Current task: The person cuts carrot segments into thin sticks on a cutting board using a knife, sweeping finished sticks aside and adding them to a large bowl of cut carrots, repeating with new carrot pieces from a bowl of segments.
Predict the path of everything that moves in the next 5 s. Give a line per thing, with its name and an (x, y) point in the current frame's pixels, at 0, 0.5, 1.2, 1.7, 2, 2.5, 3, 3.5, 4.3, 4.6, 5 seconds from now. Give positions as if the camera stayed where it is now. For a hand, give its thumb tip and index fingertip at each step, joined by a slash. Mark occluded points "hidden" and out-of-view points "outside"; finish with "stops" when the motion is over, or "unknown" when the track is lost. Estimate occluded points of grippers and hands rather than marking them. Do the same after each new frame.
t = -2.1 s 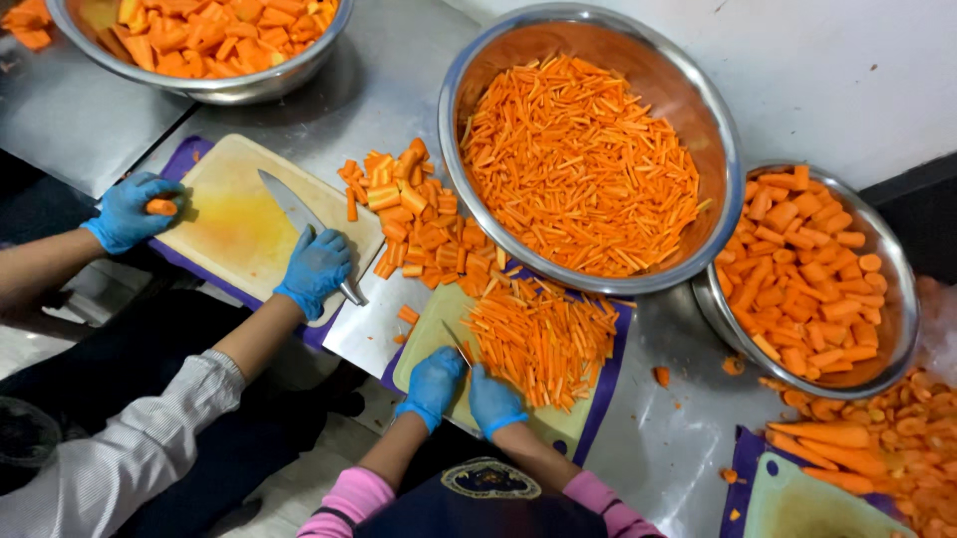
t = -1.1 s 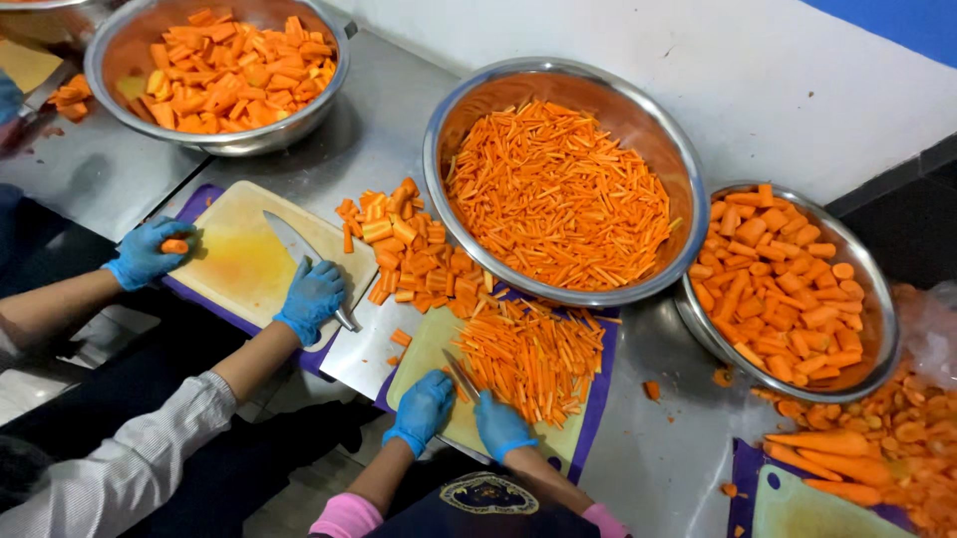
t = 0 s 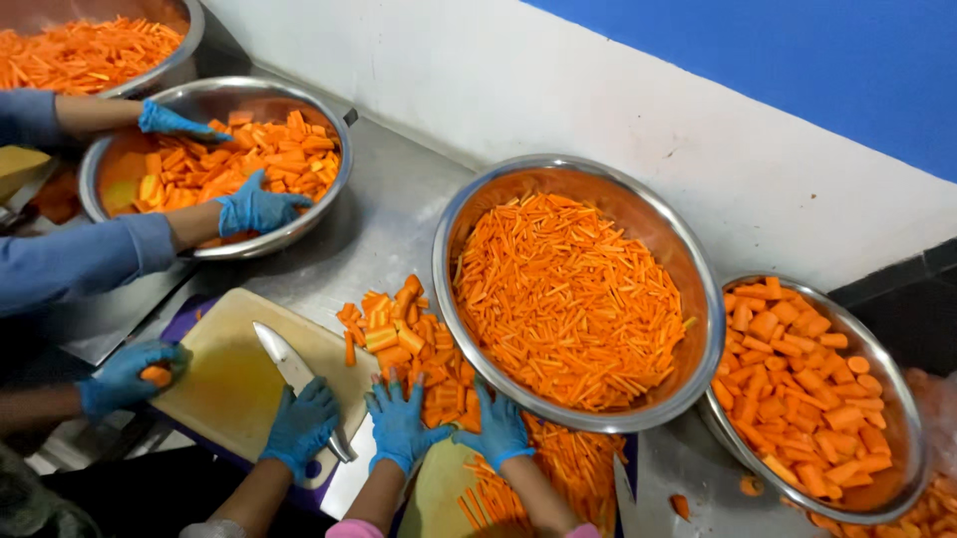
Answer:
stained beige cutting board: (254, 381) (254, 381) (254, 381) (254, 381) (254, 381) (254, 381) (254, 381) (268, 386) (261, 349) (272, 340) (390, 310)
purple cloth: (182, 403) (182, 403) (182, 403) (182, 403) (182, 403) (182, 403) (182, 403) (182, 403) (182, 403) (255, 423) (385, 459)
pile of carrot slabs: (411, 351) (401, 340) (376, 282) (371, 289) (371, 281) (377, 285) stops
left hand: (453, 429)/(420, 372) (442, 401)/(420, 353) (387, 337)/(367, 286) (457, 413)/(471, 390) (410, 363)/(428, 335) (448, 439)/(449, 400) (443, 381)/(451, 370) (274, 354)/(223, 338) (198, 135)/(250, 151) (209, 145)/(253, 159) (299, 261)/(337, 254)
right hand: (454, 436)/(482, 379) (442, 382)/(466, 361) (388, 361)/(404, 329) (470, 414)/(482, 387) (442, 386)/(475, 363) (458, 373)/(462, 361) (457, 383)/(464, 361) (411, 462)/(422, 431) (371, 407)/(393, 387) (343, 434)/(361, 406) (588, 473)/(584, 456)

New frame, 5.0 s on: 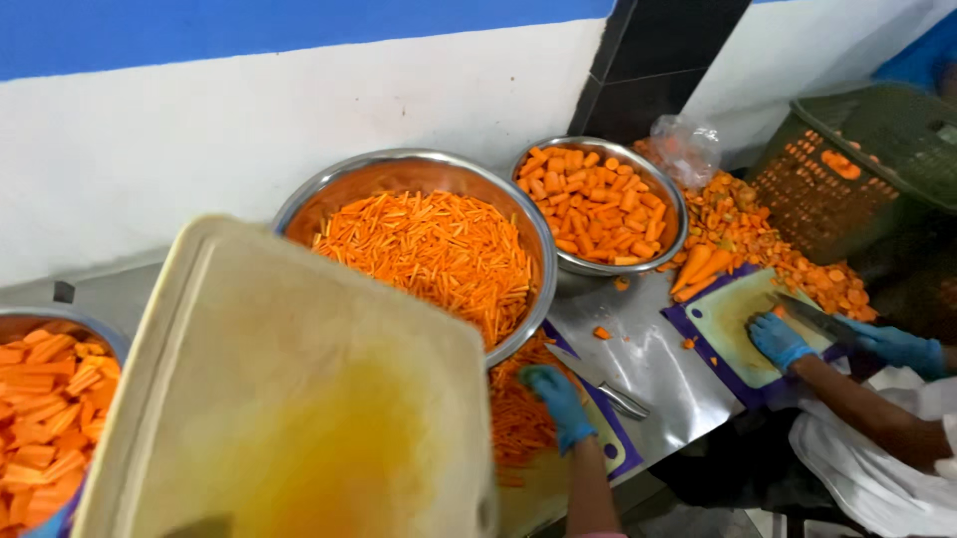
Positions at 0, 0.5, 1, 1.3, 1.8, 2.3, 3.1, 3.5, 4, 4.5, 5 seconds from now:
small steel knife: (601, 384) (601, 384) (601, 384) (601, 384) (601, 384) (555, 395) (427, 491) (369, 500) (362, 490) (364, 425) (364, 425)
green cutting board: (550, 456) (550, 456) (550, 456) (519, 452) (518, 457) (495, 496) outside outside outside outside (266, 530)
stained beige cutting board: (299, 403) (670, 264) (663, 321) (670, 326) (661, 325) (612, 346) stops
purple cloth: (387, 500) (597, 365) (618, 382) (607, 371) (593, 375) stops
purple cloth: (610, 426) (610, 426) (610, 426) (419, 414) (430, 415) (420, 437) (313, 479) (256, 473) (230, 490) (242, 474) (285, 457)
pile of thin carrot sticks: (520, 411) (520, 411) (520, 411) (520, 411) (520, 411) (496, 443) (374, 503) (322, 505) (315, 512) (336, 518) (336, 518)
left hand: (169, 452)/(197, 414) (605, 288)/(600, 278) (531, 448)/(536, 419) (414, 432)/(380, 424) (444, 447)/(420, 430) (423, 481)/(413, 467) outside/(281, 529) (209, 510)/(217, 501) outside/(198, 526) (237, 521)/(242, 505) (301, 460)/(305, 439)
right hand: (530, 371)/(519, 364) (646, 395)/(596, 367) (661, 361)/(661, 349) (651, 349)/(654, 344) (603, 385)/(616, 384) (573, 423)/(594, 413) (459, 508)/(483, 483) (395, 520)/(427, 488) (389, 505)/(419, 471) (340, 397)/(353, 380) (313, 407)/(328, 366)

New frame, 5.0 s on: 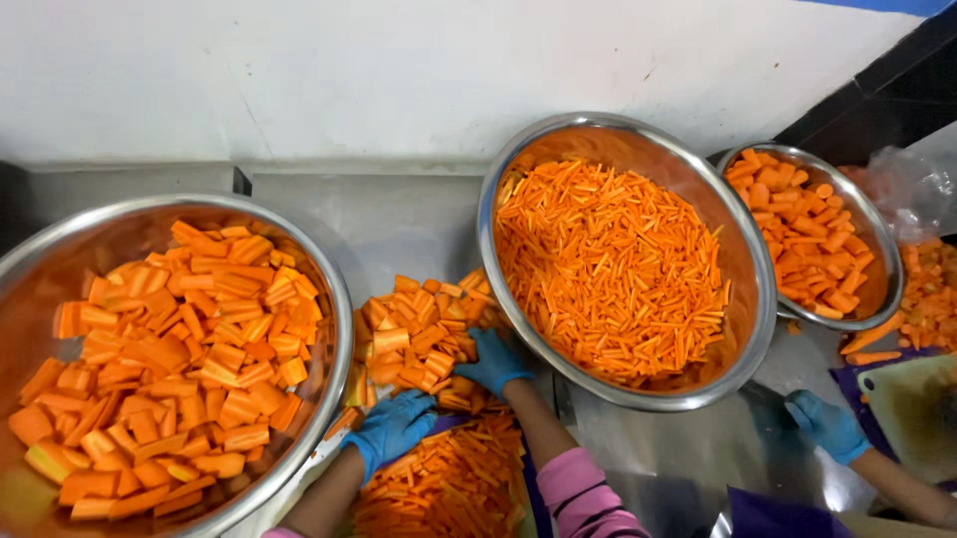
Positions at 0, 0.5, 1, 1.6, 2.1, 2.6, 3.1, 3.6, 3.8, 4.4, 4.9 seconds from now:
purple cloth: (446, 424) (273, 477) stops
steel bowl of carrot slabs: (157, 374) (157, 374) (157, 374) (157, 374) (157, 374) (166, 339) (134, 294) stops
pile of carrot slabs: (422, 341) (418, 322) (419, 321) (429, 317) (429, 317) (429, 317) (413, 316) (420, 298) (414, 303) (405, 308) (405, 308)
pile of thin carrot sticks: (449, 486) (449, 486) (449, 486) (433, 486) (427, 491) (395, 469) stops
handful of carrot slabs: hidden hidden hidden hidden hidden hidden hidden hidden (421, 339) (155, 486) (115, 516)
left hand: (437, 419)/(438, 396) (436, 429)/(430, 413) (450, 401)/(451, 397) (371, 427)/(376, 404) (372, 448)/(345, 416) (195, 455)/(204, 426) (378, 362)/(337, 331) (415, 324)/(407, 313) (423, 332)/(418, 319) (175, 509)/(165, 491) (131, 518)/(96, 505)
right hand: (453, 367)/(468, 326) (494, 387)/(502, 376) (489, 404)/(485, 404) (489, 471)/(496, 427) (457, 421)/(472, 379) (311, 331)/(349, 287) (457, 302)/(479, 279) (431, 320)/(433, 306) (414, 341)/(410, 326) (176, 490)/(174, 471) (126, 527)/(139, 459)

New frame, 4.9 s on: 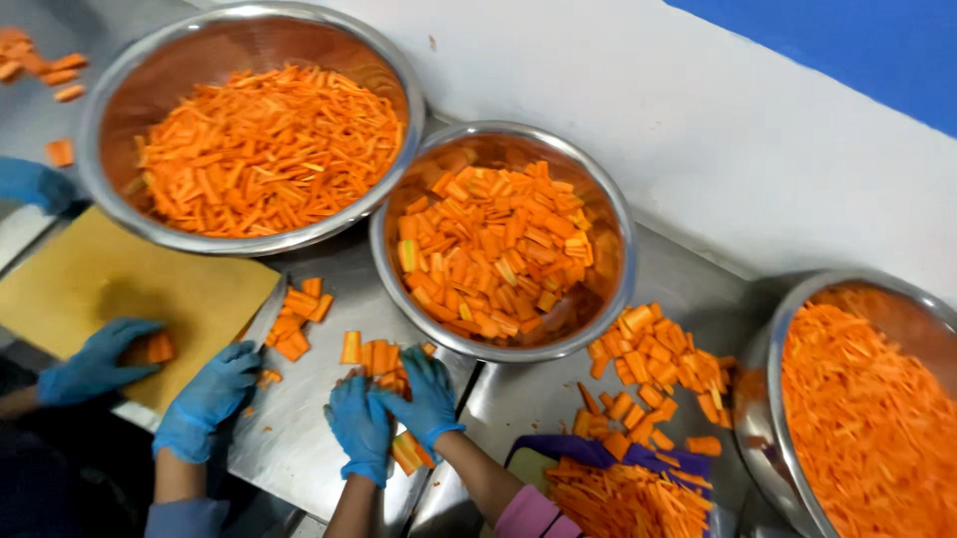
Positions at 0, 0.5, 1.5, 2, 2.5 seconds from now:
handful of carrot slabs: hidden (601, 427) (627, 360) (440, 410) (382, 403)
left hand: (378, 387)/(362, 362) (560, 441)/(577, 435) (630, 358)/(627, 347) (433, 430)/(430, 411) (372, 382)/(355, 373)
right hand: (379, 392)/(404, 349) (611, 462)/(618, 426) (640, 359)/(637, 346) (442, 418)/(435, 398) (360, 380)/(358, 349)

